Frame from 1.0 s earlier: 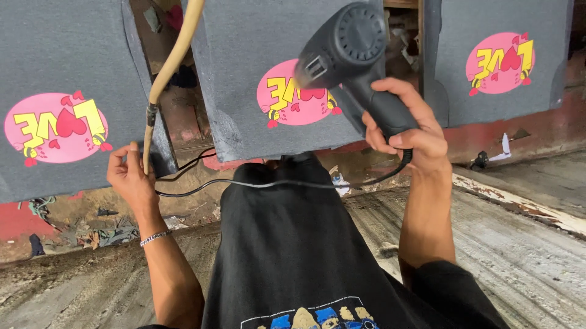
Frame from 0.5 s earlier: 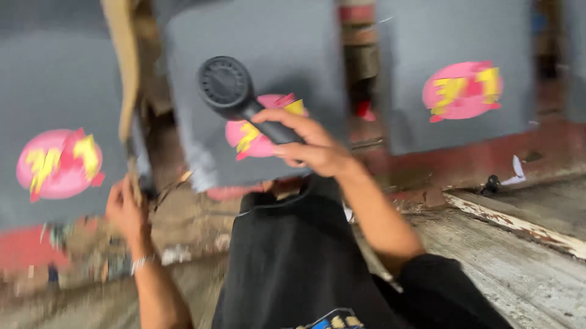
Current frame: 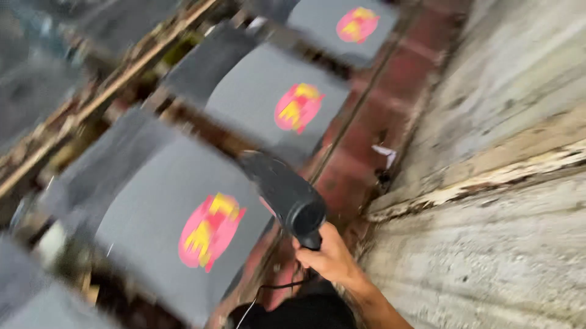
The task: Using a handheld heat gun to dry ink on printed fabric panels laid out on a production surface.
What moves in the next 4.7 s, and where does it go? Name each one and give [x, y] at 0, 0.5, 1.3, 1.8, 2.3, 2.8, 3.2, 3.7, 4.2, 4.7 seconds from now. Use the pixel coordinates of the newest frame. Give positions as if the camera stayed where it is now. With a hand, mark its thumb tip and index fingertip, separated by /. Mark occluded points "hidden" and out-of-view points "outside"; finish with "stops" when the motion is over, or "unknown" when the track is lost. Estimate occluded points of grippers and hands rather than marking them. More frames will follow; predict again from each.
black heat gun: [289, 197] [491, 61] hidden hidden outside outside outside outside outside hidden
right hand: [302, 256]/[302, 252] [454, 98]/[454, 94] unknown

